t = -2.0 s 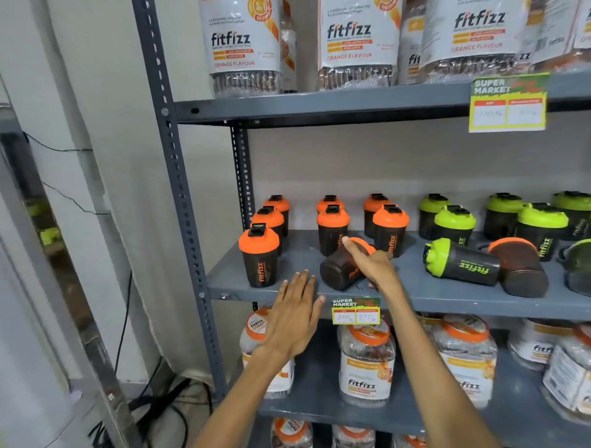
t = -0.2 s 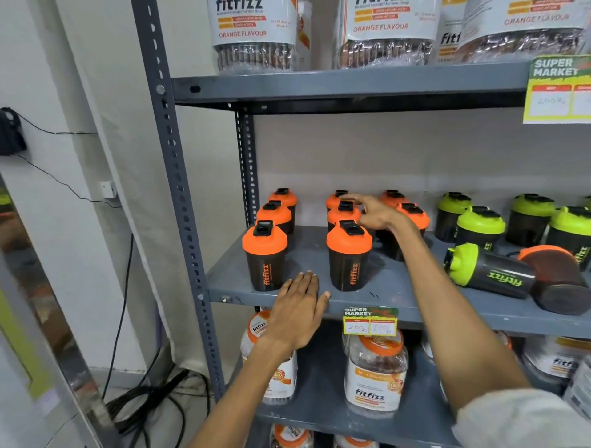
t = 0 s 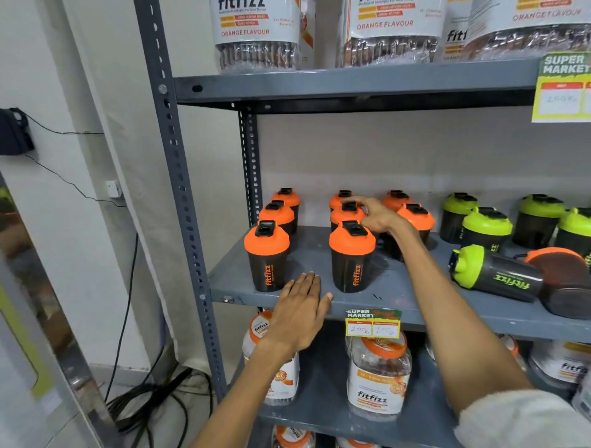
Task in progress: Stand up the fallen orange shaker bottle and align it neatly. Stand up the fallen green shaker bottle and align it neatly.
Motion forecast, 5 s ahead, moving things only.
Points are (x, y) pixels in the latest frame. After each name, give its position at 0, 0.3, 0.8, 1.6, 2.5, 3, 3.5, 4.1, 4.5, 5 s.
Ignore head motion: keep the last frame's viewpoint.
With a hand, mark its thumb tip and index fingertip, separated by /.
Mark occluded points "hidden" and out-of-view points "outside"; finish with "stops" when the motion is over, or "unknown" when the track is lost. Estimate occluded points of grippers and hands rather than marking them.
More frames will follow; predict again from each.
green-lidded black shaker bottle: (497, 273) (497, 273) (497, 273) (497, 273) (506, 259) (509, 261) stops
orange-lidded black shaker bottle: (563, 281) (563, 281) (563, 281) (563, 281) (563, 281) (563, 281) (560, 281) outside (509, 263) (429, 252)
left hand: (327, 293)/(318, 273) (326, 293)/(318, 274) (327, 293)/(318, 275) (377, 328)/(365, 300) (445, 295)/(428, 280) (446, 295)/(429, 278) (445, 294)/(428, 276) (446, 294)/(430, 279) (419, 306)/(407, 285) (406, 309)/(395, 286)
right hand: (351, 227)/(341, 199) (345, 232)/(339, 205) (365, 245)/(379, 222) (461, 294)/(463, 268) (494, 264)/(507, 222) (501, 262)/(525, 228) (562, 261)/outside outside (489, 301)/(539, 270) (397, 274)/(444, 262)

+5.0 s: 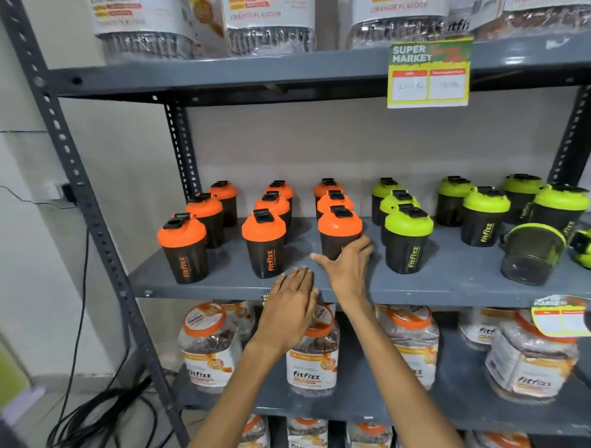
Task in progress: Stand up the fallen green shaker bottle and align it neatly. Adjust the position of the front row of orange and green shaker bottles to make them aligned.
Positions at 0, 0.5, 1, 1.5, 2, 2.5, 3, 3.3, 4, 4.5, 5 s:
green-lidded black shaker bottle: (531, 253) (531, 253) (531, 253) (535, 254) (545, 236) (524, 238) (524, 238) (524, 238) (524, 238) (524, 238) (532, 236)
green-lidded black shaker bottle: (582, 248) (582, 248) (582, 248) (582, 248) (582, 248) (582, 248) outside outside outside outside outside
left hand: (313, 289)/(309, 269) (336, 297)/(327, 274) (515, 288)/(487, 270) (488, 275)/(465, 268) (485, 275)/(465, 262) (485, 276)/(464, 261) (510, 273)/(478, 259) (517, 275)/(477, 263) (516, 276)/(480, 260) (578, 243)/(514, 237) (560, 258)/(514, 238)
right hand: (309, 257)/(353, 243) (348, 283)/(383, 256) (576, 263)/(581, 259) (539, 237)/(552, 256) (531, 253)/(572, 223) (526, 259)/(560, 234) outside outside outside outside outside

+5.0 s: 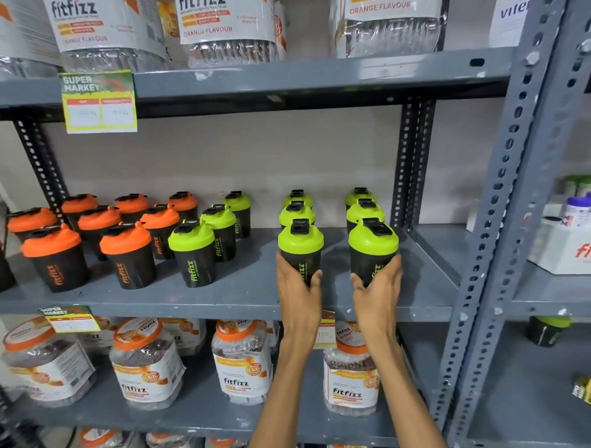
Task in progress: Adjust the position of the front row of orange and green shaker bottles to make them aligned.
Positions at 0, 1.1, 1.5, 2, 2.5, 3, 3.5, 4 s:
left hand: (318, 272)/(284, 252) (311, 275)/(275, 253) (316, 286)/(252, 261) (142, 288)/(102, 273) (147, 268)/(105, 255) (145, 270)/(117, 254) (137, 277)/(105, 259) (136, 278)/(103, 260)
right hand: (353, 276)/(397, 253) (357, 278)/(399, 252) (357, 291)/(398, 269) (205, 292)/(219, 272) (168, 272)/(210, 251) (180, 272)/(215, 253) (170, 281)/(209, 258) (169, 281)/(209, 257)

